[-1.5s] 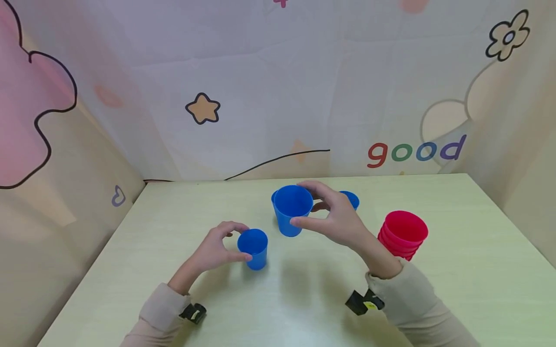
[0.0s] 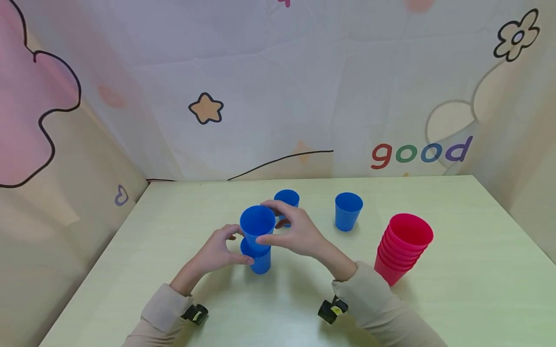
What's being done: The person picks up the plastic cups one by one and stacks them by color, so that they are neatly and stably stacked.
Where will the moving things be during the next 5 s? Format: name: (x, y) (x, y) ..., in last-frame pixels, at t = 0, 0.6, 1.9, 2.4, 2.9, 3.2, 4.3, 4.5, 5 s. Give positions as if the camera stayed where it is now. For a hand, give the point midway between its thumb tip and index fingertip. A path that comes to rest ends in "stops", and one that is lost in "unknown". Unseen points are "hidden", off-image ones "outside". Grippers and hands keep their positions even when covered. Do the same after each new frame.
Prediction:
blue plastic cup: (258, 228) (256, 236) (257, 248) stops
right hand: (263, 217) (262, 225) (264, 230) (277, 216) (289, 199) (291, 195) stops

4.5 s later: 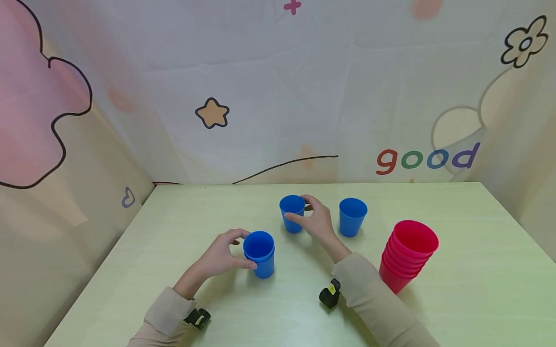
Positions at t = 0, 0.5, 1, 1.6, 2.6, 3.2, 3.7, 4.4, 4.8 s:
blue plastic cup: (293, 213) (293, 213) (293, 212) (286, 212) (264, 219) (258, 229) (257, 236) (257, 241) (258, 242)
right hand: (296, 202) (297, 202) (296, 202) (290, 201) (271, 208) (264, 218) (262, 225) (262, 233) (263, 235)

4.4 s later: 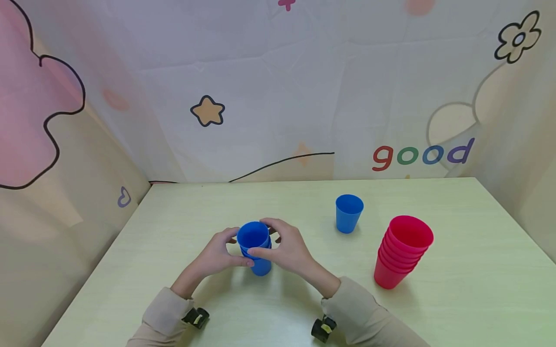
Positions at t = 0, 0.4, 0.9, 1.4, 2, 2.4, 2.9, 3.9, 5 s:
blue plastic cup: (348, 213) (348, 213) (348, 213) (348, 213) (348, 213) (348, 213) (348, 213) (348, 210) (312, 217)
left hand: (259, 241) (259, 241) (258, 240) (254, 228) stops
right hand: (259, 231) (260, 233) (269, 226) (284, 220) (306, 213) (322, 202) (336, 196) (350, 201) (314, 205)

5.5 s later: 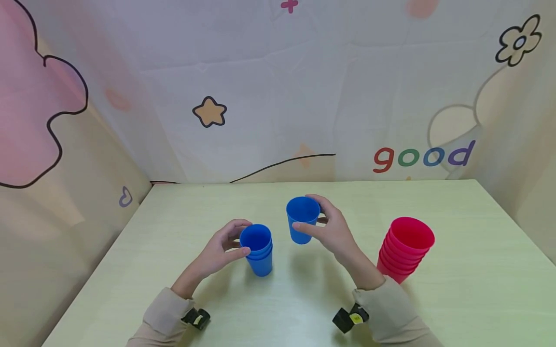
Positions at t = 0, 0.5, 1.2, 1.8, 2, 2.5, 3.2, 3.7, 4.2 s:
blue plastic cup: (302, 219) (295, 215) (281, 212) (263, 213) (259, 215) (256, 223) (256, 232) (256, 235) hidden
right hand: (302, 206) (296, 202) (282, 197) (266, 201) (262, 203) (257, 211) (258, 223) (259, 227) unknown

